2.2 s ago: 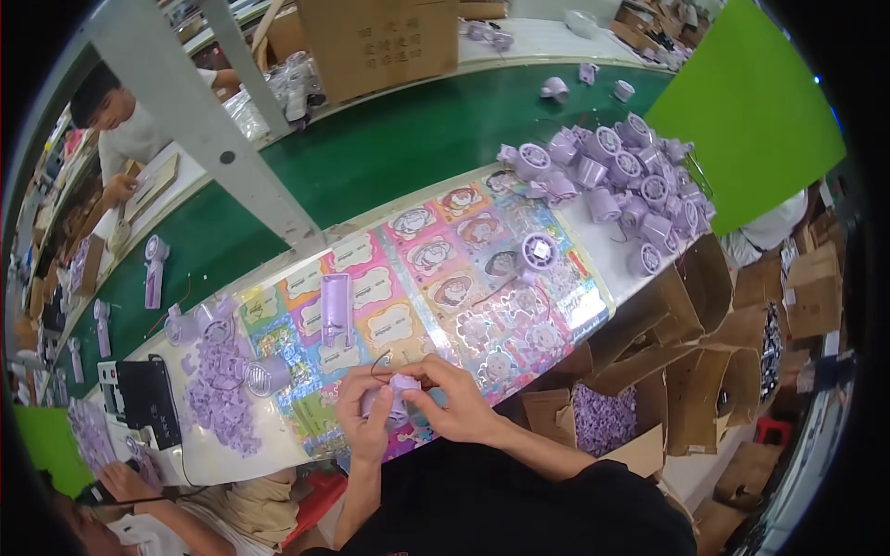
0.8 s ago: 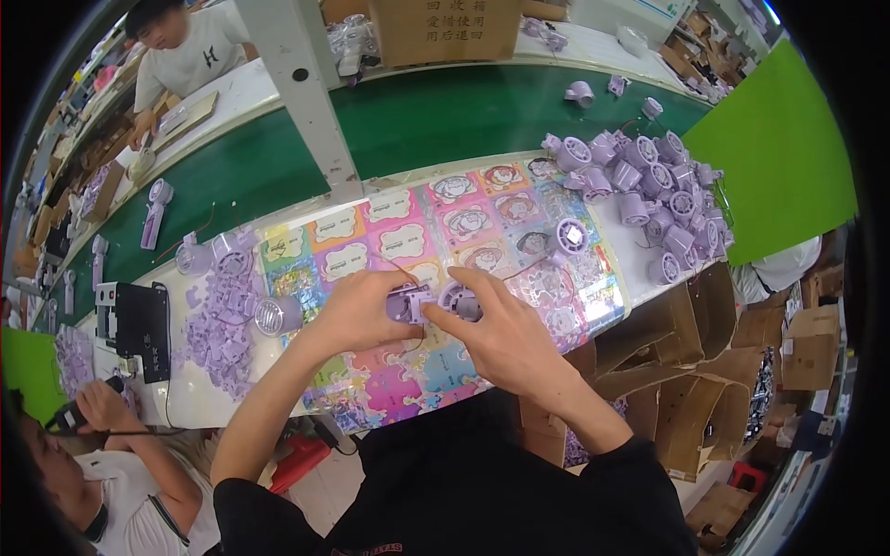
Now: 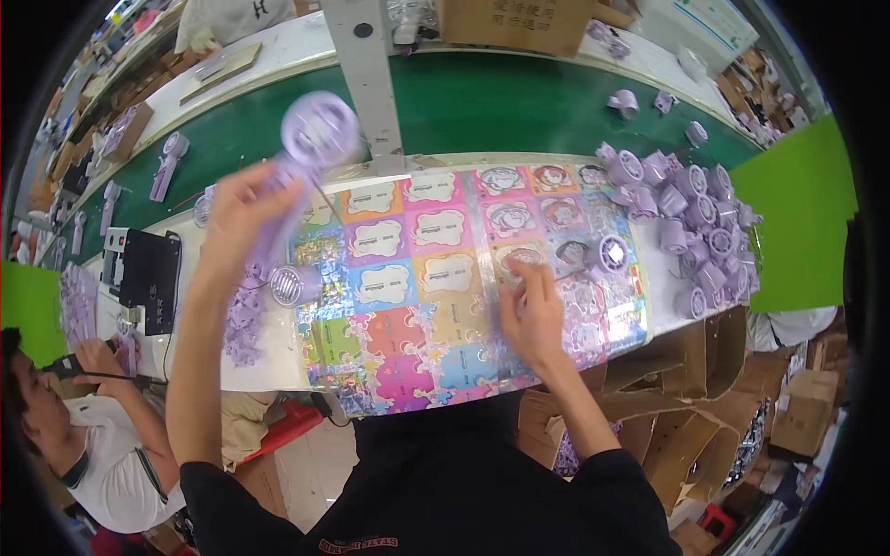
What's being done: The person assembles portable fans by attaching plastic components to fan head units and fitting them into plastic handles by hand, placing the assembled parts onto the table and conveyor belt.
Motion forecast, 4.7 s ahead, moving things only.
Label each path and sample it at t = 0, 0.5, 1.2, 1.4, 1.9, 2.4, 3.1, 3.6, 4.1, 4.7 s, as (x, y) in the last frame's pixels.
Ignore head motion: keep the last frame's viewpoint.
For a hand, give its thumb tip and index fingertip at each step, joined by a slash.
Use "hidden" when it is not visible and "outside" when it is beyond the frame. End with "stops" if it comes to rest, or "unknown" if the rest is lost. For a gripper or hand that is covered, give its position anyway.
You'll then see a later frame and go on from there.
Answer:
purple fan head: (320, 131) (337, 89) (258, 109) stops
purple fan handle: (278, 208) (257, 174) (241, 146) stops
purple fan head: (293, 285) (293, 285) (299, 286) (288, 337) (308, 391) (356, 362) (524, 286) (655, 226) (644, 285) (643, 288)
purple fan head: (255, 213) (255, 213) (255, 213) (255, 213) (255, 213) (255, 213) (241, 203) (500, 263) (553, 215) (560, 217)
purple fan head: (608, 254) (608, 254) (608, 254) (608, 254) (608, 254) (608, 254) (608, 254) (608, 254) (608, 254) (511, 321)
small purple clip: hidden hidden hidden hidden (339, 352) (391, 329) hidden hidden hidden hidden
left hand: (311, 191)/(315, 180) (341, 96)/(346, 95) (326, 312)/(315, 284) (311, 358)/(295, 329) (288, 377)/(311, 348) (372, 345)/(366, 319) (245, 215)/(227, 179) (509, 271)/(498, 230) (540, 234)/(526, 199) (498, 323)/(500, 270)
right hand: (506, 290)/(508, 266) (479, 304)/(480, 293) (487, 300)/(487, 286) (471, 301)/(469, 284) (334, 354)/(332, 340) (388, 341)/(387, 322) (544, 259)/(553, 255) (682, 227)/(665, 229) (649, 264)/(662, 249) (509, 353)/(504, 284)

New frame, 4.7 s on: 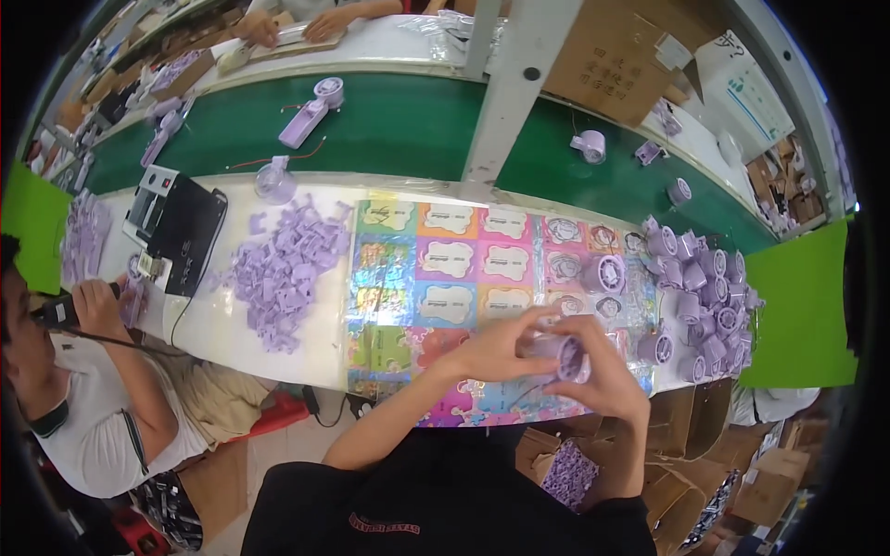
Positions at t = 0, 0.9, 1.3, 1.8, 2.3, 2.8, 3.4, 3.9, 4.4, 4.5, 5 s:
purple fan head: (562, 357) (368, 343) (394, 328) (410, 353) (442, 371) (490, 371) (628, 310) (634, 319) stops
purple fan head: (275, 182) (275, 182) (275, 182) (275, 182) (275, 182) (275, 182) (282, 169) (411, 359) (391, 336) (394, 337) (430, 359)
small purple clip: hidden (361, 252) (429, 311) (446, 321) (478, 360) (524, 362) hidden hidden hidden hidden hidden
small purple clip: hidden hidden hidden hidden hidden hidden hidden hidden (421, 257) (422, 295) (448, 330)
left hand: (545, 358)/(552, 312) (388, 365)/(376, 318) (430, 349)/(384, 304) (445, 371)/(418, 326) (457, 362)/(461, 346) (514, 362)/(507, 352) (291, 173)/(285, 148) (394, 328)/(419, 322) (368, 304)/(394, 299) (370, 302)/(397, 296) (426, 334)/(431, 328)
right hand: (551, 385)/(560, 325) (378, 255)/(383, 244) (451, 338)/(439, 315) (446, 335)/(447, 311) (473, 370)/(474, 347) (518, 372)/(521, 350) (655, 290)/(657, 282) (386, 253)/(377, 228) (423, 268)/(421, 237) (428, 302)/(423, 272) (447, 340)/(445, 318)

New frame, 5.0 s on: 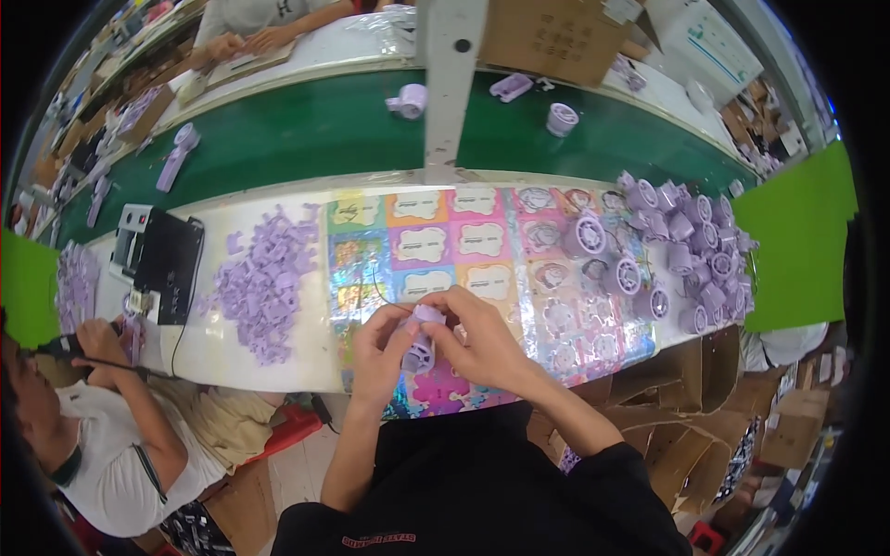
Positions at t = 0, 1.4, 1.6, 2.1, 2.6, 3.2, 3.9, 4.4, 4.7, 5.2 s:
purple fan head: (416, 347) (575, 296) stops
purple fan head: (410, 100) (421, 211) (404, 291) (373, 358) (371, 347) (413, 350) (467, 312) (491, 256) (493, 252) (505, 253)
purple fan handle: (510, 88) (510, 88) (510, 88) (510, 88) (510, 88) (510, 88) (510, 88) (510, 88) (417, 75) (423, 227)
small purple clip: hidden hidden hidden hidden (400, 250) (416, 324) (451, 294) hidden hidden hidden
left hand: (409, 323)/(414, 317) (377, 242)/(360, 210) (387, 318)/(374, 287) (391, 366)/(377, 335) (398, 355)/(383, 325) (406, 342)/(396, 319) (430, 288)/(432, 287) (367, 107)/(370, 79) (356, 110)/(351, 82) (385, 197)/(365, 168)
right hand: (429, 326)/(424, 304) (599, 304)/(605, 294) (591, 323)/(600, 314) (320, 271)/(306, 257) (396, 268)/(408, 257) (427, 326)/(423, 312) (455, 301)/(452, 288) (480, 267)/(482, 258) (472, 270)/(476, 256) (450, 294)/(467, 249)

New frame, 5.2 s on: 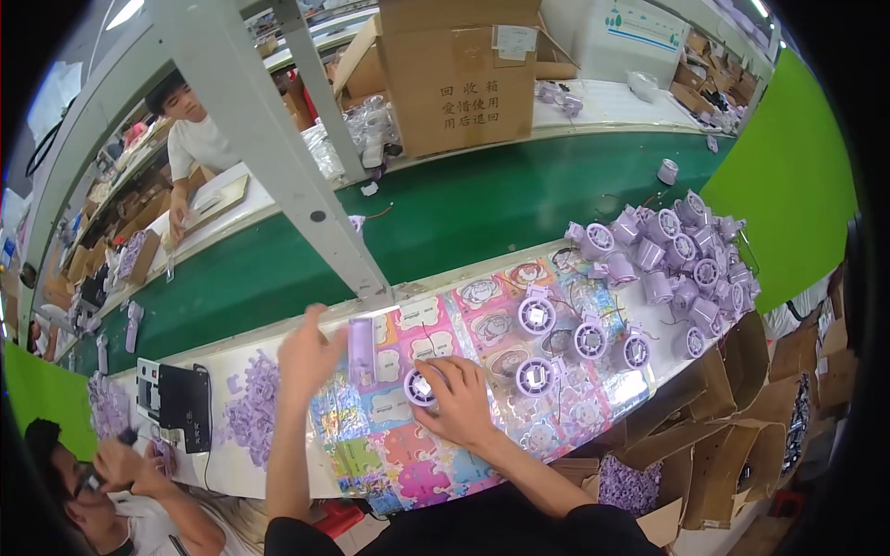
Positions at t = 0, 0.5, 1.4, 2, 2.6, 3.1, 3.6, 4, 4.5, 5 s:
purple fan head: (423, 385) (427, 385) (419, 387) (428, 383) (432, 389) (466, 425) (477, 433) (457, 433) (292, 303) (292, 240)
purple fan handle: (362, 352) (362, 352) (362, 352) (362, 352) (362, 352) (389, 380) (421, 434) (407, 437) (271, 344) (300, 277)
purple fan head: (355, 225) (355, 225) (355, 225) (355, 225) (300, 347) (306, 369) stops
left hand: (343, 328)/(321, 304) (347, 210)/(343, 191) outside (279, 204)/(262, 184) (311, 354)/(304, 320) (380, 388)/(403, 367) (428, 455)/(427, 406) (429, 449)/(427, 411) (286, 340)/(282, 326) (296, 255)/(295, 259)
right hand: (418, 404)/(420, 364) (405, 408)/(413, 364) (409, 399)/(415, 361) (420, 402)/(425, 361) (424, 399)/(421, 372) (465, 443)/(451, 410) (470, 449)/(452, 425) (470, 442)/(430, 427) (448, 420)/(450, 388) (442, 422)/(440, 407)

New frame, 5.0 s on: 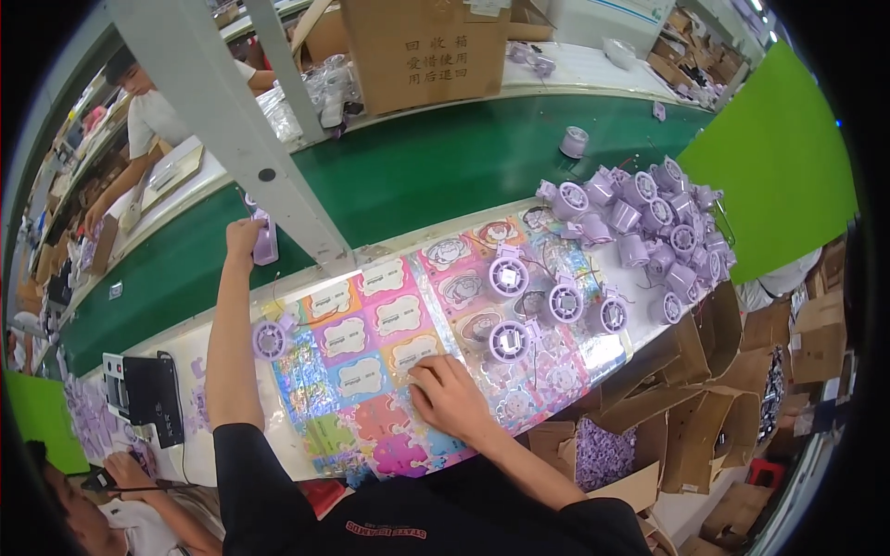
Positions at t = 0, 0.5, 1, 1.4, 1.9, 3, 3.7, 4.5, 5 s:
purple fan head: (254, 203) (144, 285) stops
purple fan handle: (264, 240) (147, 320) stops
purple fan head: (270, 339) (254, 346) (325, 373) (325, 373) (325, 373) (325, 373) (325, 373) (394, 339) (393, 404)
pile of small purple clips: (202, 399) (202, 399) (202, 399) (220, 407) (255, 394) (334, 337) (298, 382) stops
left hand: (259, 219)/(259, 222) (212, 398)/(198, 386) (280, 431)/(213, 420) (239, 407)/(219, 406) (253, 399)/(241, 379) (209, 377)/(192, 374) (234, 391)/(243, 379) (216, 357)/(212, 346) (339, 424)/(315, 405)
right hand: (416, 388)/(413, 372) (290, 367)/(267, 319) (291, 367)/(276, 328) (227, 391)/(231, 367) (258, 377)/(246, 360) (211, 365)/(206, 338) (249, 385)/(248, 367) (395, 344)/(398, 304) (403, 402)/(394, 364)

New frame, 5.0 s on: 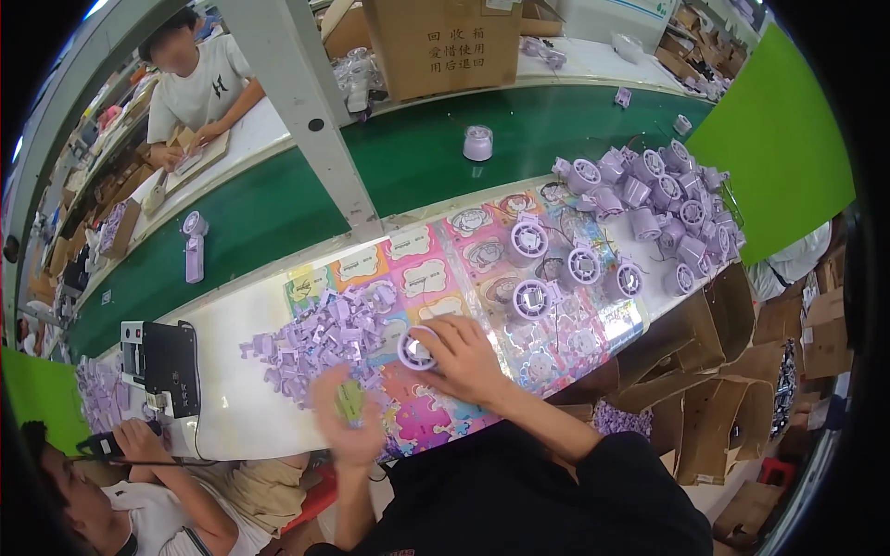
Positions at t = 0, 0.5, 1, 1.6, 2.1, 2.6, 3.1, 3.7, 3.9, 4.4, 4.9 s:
purple fan head: (419, 349) (420, 355) (403, 356) (405, 355) (404, 355) (403, 350) (407, 356) (395, 367) (402, 367) (412, 366) (447, 382)
small purple clip: hidden hidden hidden hidden hidden hidden (408, 308) (420, 291) (414, 331) (419, 340) (434, 363)
left hand: (359, 390)/(336, 369) (436, 359)/(405, 327) (423, 364)/(393, 331) (421, 365)/(389, 332) (424, 365)/(394, 330) (428, 359)/(392, 329) (429, 366)/(397, 335) (421, 364)/(379, 344) (426, 366)/(387, 345) (430, 371)/(401, 355) (416, 371)/(419, 367)
right hand: (423, 369)/(414, 328) (395, 301)/(376, 276) (385, 293)/(382, 274) (386, 315)/(371, 293) (398, 292)/(389, 279) (432, 347)/(419, 326) (421, 326)/(419, 313) (421, 301)/(419, 287) (420, 329)/(413, 312) (419, 348)/(415, 328) (435, 379)/(430, 353)

